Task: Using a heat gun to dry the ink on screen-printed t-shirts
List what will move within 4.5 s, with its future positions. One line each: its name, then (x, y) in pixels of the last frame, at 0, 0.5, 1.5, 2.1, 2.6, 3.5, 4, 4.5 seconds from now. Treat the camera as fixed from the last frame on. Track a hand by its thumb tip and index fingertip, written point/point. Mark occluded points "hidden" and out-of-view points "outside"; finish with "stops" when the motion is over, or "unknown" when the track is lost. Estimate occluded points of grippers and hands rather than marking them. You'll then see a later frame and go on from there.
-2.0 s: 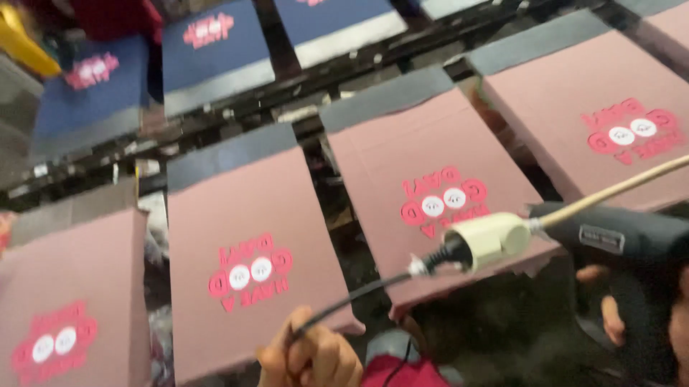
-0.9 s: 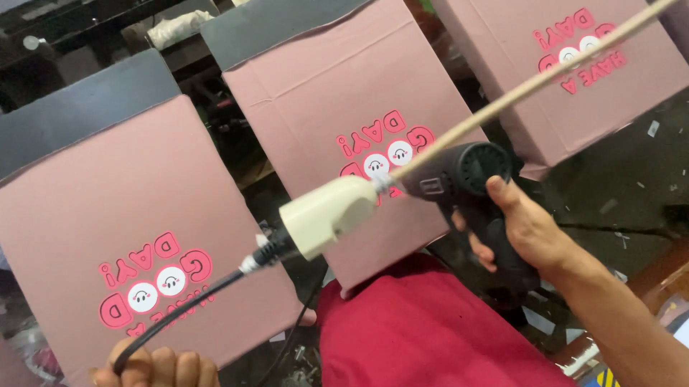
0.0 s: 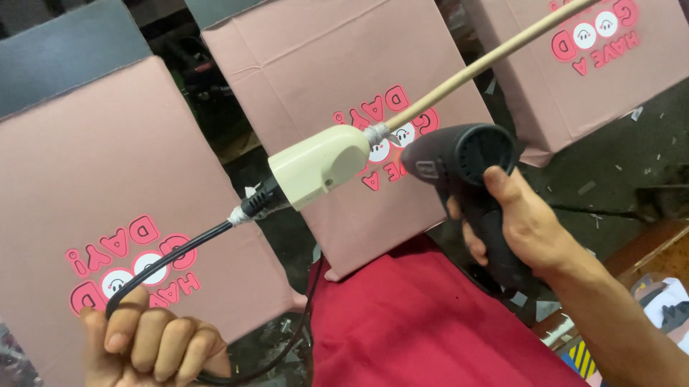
black heat gun: (474, 183) (505, 184) (542, 148) (500, 136) (448, 124) (419, 165) (437, 176) (411, 111)
power cord with cream plug socket: (320, 164) (288, 137) (277, 125) (290, 101) (307, 110) (338, 140) (329, 169) (354, 211)
left hand: (88, 314)/(118, 348) (79, 281)/(112, 315) (88, 240)/(117, 276) (118, 237)/(144, 266) (126, 234)/(151, 262) (119, 286)/(141, 309) (96, 354)/(125, 361) outside
right hand: (486, 168)/(453, 213) (525, 171)/(477, 218) (564, 133)/(510, 172) (517, 118)/(470, 159) (461, 111)/(421, 148) (428, 137)/(411, 195) (448, 150)/(423, 201) (420, 92)/(408, 152)

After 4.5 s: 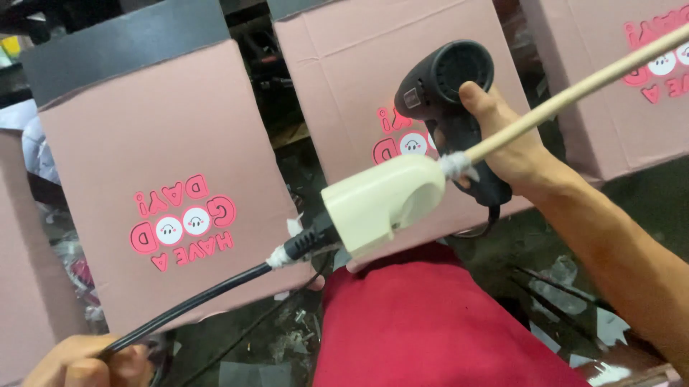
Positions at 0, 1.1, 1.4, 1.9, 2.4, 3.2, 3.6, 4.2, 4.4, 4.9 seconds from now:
black heat gun: (450, 108) (466, 124) (474, 117) (494, 89) (532, 89) (556, 129) (557, 143) (567, 142) (569, 106) (525, 151)
power cord with cream plug socket: (382, 202) (348, 113) (358, 107) (370, 85) (382, 97) (351, 108) (346, 121) (350, 122) (355, 116) (365, 122)
left hand: (99, 357)/(132, 369) (103, 236)/(133, 248) (118, 215)/(141, 231) (127, 207)/(149, 221) (143, 192)/(160, 212) (105, 240)/(145, 240) (128, 247)/(127, 271) (120, 248)/(149, 238) (122, 240)/(147, 245) (133, 239)/(151, 252)
right hand: (461, 90)/(442, 148) (481, 95)/(462, 121) (488, 83)/(465, 123) (512, 55)/(480, 109) (557, 56)/(506, 114) (594, 101)/(530, 156) (585, 121)/(530, 177) (596, 116)/(539, 173) (593, 90)/(536, 151) (546, 127)/(510, 185)

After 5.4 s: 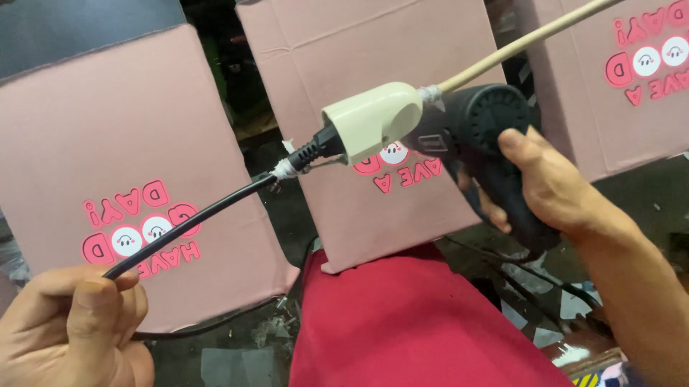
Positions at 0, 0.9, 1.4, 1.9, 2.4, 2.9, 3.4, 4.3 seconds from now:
black heat gun: (484, 145) (503, 61) outside outside outside outside outside outside
power cord with cream plug socket: (372, 121) (422, 227) outside outside outside outside outside outside
left hand: (92, 279)/(108, 287) (130, 370)/(180, 358) unknown
right hand: (499, 134)/(471, 176) (526, 91)/(508, 117) outside outside outside outside outside outside

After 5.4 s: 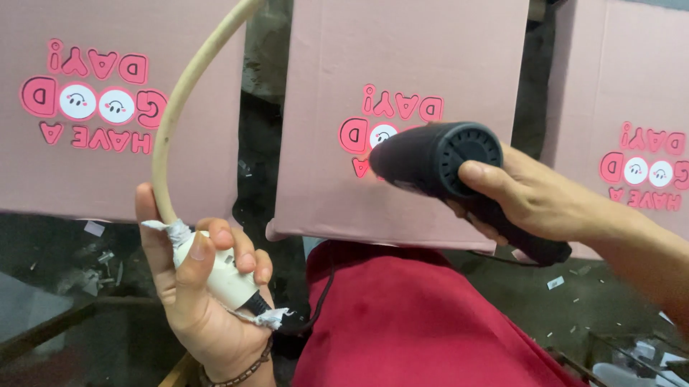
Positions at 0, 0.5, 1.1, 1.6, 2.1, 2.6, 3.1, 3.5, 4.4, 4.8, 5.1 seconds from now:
black heat gun: (452, 172) (431, 178) (477, 169) (515, 166) (529, 180) (561, 152) (548, 131) (555, 147) (557, 157) (565, 163) (561, 174)
power cord with cream plug socket: (217, 272) (211, 283) (213, 278) (213, 271) (220, 251) (204, 254) (206, 245) (199, 239) (212, 246) (206, 244) (204, 243)
left hand: (205, 240)/(143, 192) (200, 253)/(133, 205) (201, 249)/(137, 199) (201, 238)/(128, 192) (208, 214)/(136, 162) (190, 223)/(114, 168) (193, 209)/(115, 152) (187, 201)/(111, 149) (201, 210)/(130, 157) (191, 213)/(122, 163) (191, 209)/(124, 160)
right hand: (457, 167)/(462, 210) (436, 170)/(444, 203) (482, 167)/(489, 219) (515, 164)/(518, 206) (538, 171)/(527, 230) (570, 153)/(560, 201) (555, 121)/(541, 188) (554, 142)/(555, 203) (570, 154)/(522, 154) (583, 160)/(535, 187) (578, 169)/(527, 152)

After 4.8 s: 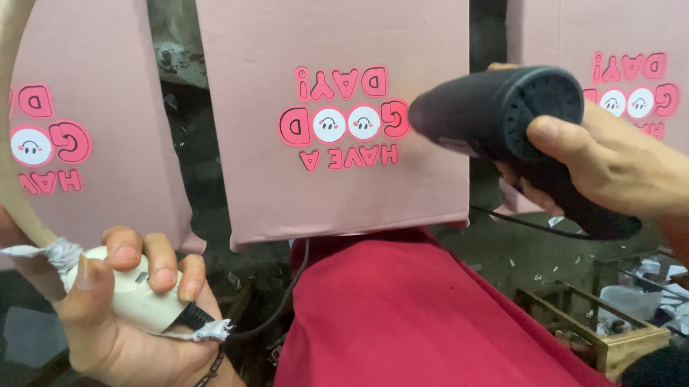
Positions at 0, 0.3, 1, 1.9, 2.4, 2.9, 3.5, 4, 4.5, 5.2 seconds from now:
black heat gun: (511, 124) (509, 137) (505, 100) (479, 38) (462, 67) (461, 74) (433, 58) (408, 57) (375, 49) (346, 57)
power cord with cream plug socket: (129, 290) (129, 289) (102, 305) (82, 305) (76, 305) (92, 309) (93, 323) (84, 344) (80, 354) (75, 367)
left hand: (97, 267)/(4, 229) (98, 261)/(9, 224) (54, 286)/(63, 297) (33, 288)/outside (28, 290)/(65, 289) (47, 290)/outside (45, 310)/outside (40, 335)/outside (37, 347)/outside (23, 364)/outside
right hand: (523, 121)/(488, 152) (519, 132)/(475, 115) (508, 88)/(505, 162) (489, 18)/(483, 102) (475, 60)/(474, 130) (477, 59)/(466, 140) (436, 45)/(452, 122) (415, 36)/(435, 121) (358, 38)/(357, 85) (334, 50)/(370, 88)

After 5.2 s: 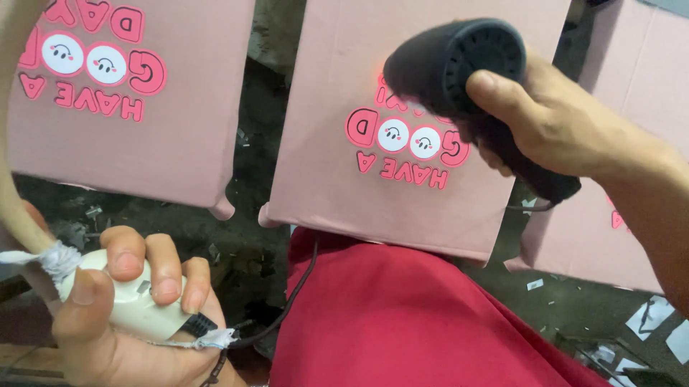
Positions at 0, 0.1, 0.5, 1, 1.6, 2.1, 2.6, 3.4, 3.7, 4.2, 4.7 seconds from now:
black heat gun: (468, 84) (450, 118) (459, 103) (457, 98) (443, 118) (423, 122) (468, 133) (501, 157) (507, 163) (528, 168) (633, 205)
power cord with cream plug socket: (127, 296) (126, 297) (135, 297) (128, 303) (154, 301) (157, 304) (147, 304) (163, 297) (165, 292) (165, 308) (200, 297)
left hand: (94, 278)/(9, 211) (97, 280)/(15, 215) (104, 278)/(17, 213) (100, 285)/(5, 226) (134, 284)/(37, 223) (139, 290)/(34, 230) (127, 286)/(26, 232) (141, 277)/(43, 215) (142, 271)/(48, 211) (139, 290)/(46, 225) (189, 275)/(108, 182)
right hand: (468, 75)/(472, 118) (461, 107)/(458, 175) (466, 88)/(477, 161) (461, 83)/(472, 160) (447, 115)/(453, 168) (426, 114)/(438, 168) (472, 128)/(473, 179) (515, 159)/(508, 204) (523, 163)/(520, 205) (546, 167)/(523, 215) (681, 240)/(609, 235)

